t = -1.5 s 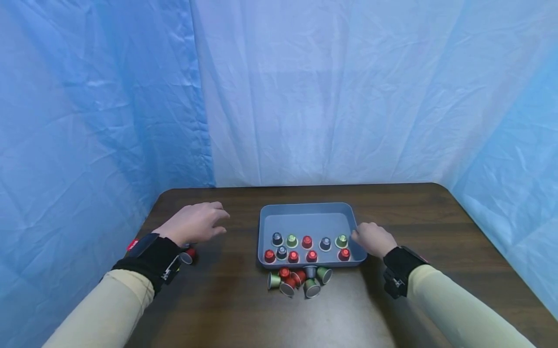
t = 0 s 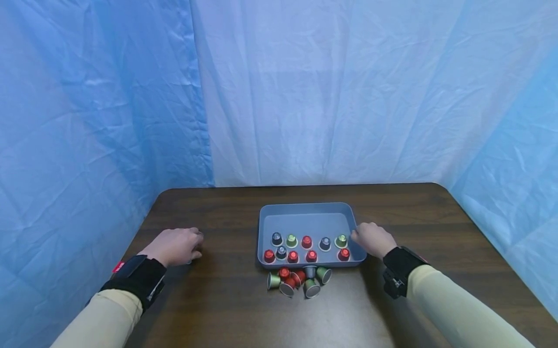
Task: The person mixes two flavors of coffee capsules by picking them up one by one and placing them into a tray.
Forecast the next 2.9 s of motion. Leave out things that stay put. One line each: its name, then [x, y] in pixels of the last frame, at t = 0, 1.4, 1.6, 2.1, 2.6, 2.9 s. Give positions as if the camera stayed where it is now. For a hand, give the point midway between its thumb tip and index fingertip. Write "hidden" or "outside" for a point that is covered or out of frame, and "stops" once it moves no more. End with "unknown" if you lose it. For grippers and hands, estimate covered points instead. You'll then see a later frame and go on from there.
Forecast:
red coffee capsule: hidden [194, 253] [197, 250] [208, 241] [226, 228] hidden
left hand: [199, 253] [195, 254] [197, 253] [209, 246] [228, 233] unknown

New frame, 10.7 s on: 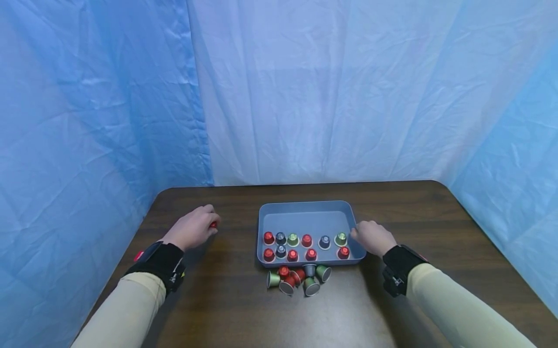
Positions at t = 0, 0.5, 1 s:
red coffee capsule: [214, 224] [229, 214] hidden
left hand: [216, 230] [234, 220] unknown

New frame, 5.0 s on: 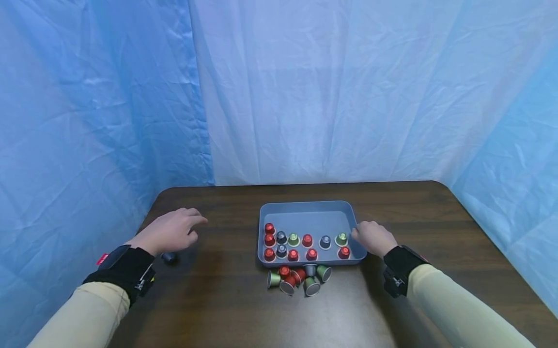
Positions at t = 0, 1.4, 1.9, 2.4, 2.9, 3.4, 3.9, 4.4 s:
dark blue coffee capsule: [170, 257] [172, 257] hidden hidden hidden [190, 233] [208, 221] hidden
left hand: [200, 227] [177, 253] [174, 258] [172, 258] [178, 251] [191, 237] [211, 224] unknown

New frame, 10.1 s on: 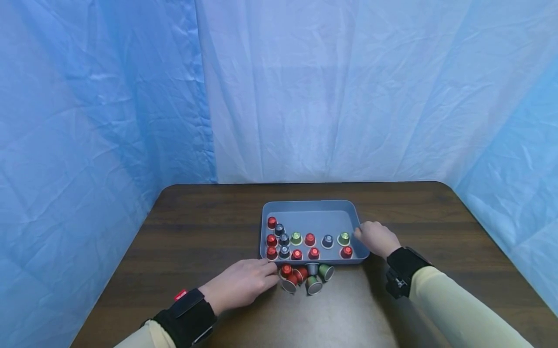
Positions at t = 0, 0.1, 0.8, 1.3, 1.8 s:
green coffee capsule: hidden hidden hidden [271, 272] [268, 249]
left hand: [273, 288] [272, 289] [271, 292] [273, 276] [270, 254]

